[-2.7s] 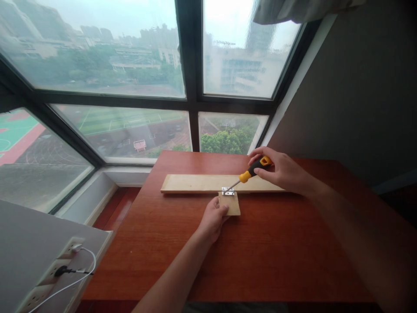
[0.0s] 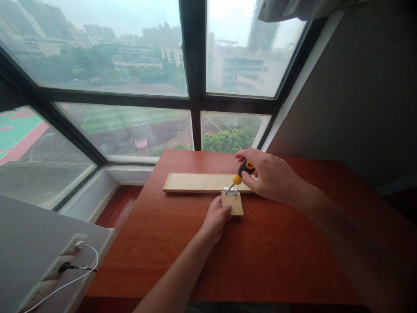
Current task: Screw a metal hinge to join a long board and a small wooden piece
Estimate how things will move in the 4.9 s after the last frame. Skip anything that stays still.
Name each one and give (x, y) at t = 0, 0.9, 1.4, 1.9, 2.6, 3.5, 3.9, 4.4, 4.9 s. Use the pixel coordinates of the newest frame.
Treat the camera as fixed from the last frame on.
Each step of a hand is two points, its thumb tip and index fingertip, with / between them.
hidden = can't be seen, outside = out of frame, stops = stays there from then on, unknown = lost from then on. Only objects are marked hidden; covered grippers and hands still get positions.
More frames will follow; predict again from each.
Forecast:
yellow and black screwdriver: (240, 176) (240, 176) (244, 182) (245, 183) (247, 179) (250, 178) (260, 176) stops
right hand: (243, 170)/(236, 158) (238, 166)/(240, 158) (242, 175)/(252, 173) (252, 184)/(242, 171) (247, 170)/(254, 167) (249, 169)/(260, 168) (260, 166)/(269, 164) (261, 167)/(271, 167) (262, 165)/(264, 164)

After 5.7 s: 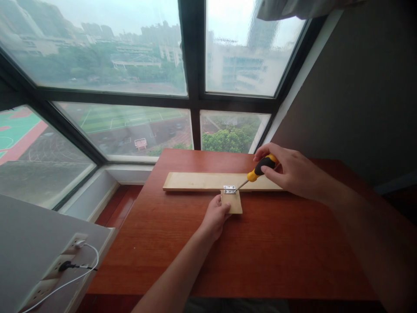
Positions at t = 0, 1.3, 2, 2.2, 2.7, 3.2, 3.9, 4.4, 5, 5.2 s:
right hand: (262, 167)/(256, 159) (258, 163)/(259, 153) (263, 165)/(255, 155) (260, 161)/(263, 152) (260, 161)/(263, 150) (257, 162)/(262, 151) (260, 166)/(255, 150) (261, 164)/(255, 150) (260, 169)/(253, 151) (255, 165)/(259, 151)

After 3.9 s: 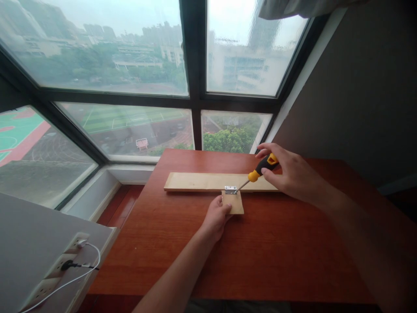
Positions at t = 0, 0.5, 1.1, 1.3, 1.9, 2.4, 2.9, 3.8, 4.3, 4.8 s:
right hand: (262, 167)/(256, 151) (263, 165)/(257, 150) (261, 170)/(254, 151) (256, 165)/(261, 152) (262, 164)/(262, 149) (260, 164)/(261, 149) (261, 162)/(261, 147) (263, 162)/(267, 152) stops

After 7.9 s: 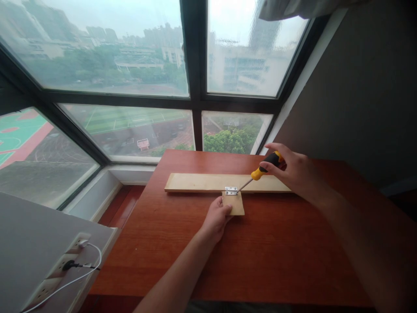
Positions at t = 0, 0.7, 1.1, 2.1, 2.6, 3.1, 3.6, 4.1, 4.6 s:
yellow and black screwdriver: (261, 170) (261, 169) (260, 168) (255, 170) (251, 169) (253, 169) (255, 170) (260, 170) (261, 172)
right hand: (263, 164)/(265, 149) (267, 163)/(266, 144) (265, 162)/(266, 142) (258, 164)/(253, 143) (253, 163)/(250, 143) (256, 162)/(252, 144) (258, 162)/(258, 147) (264, 162)/(262, 149) (265, 163)/(264, 151)

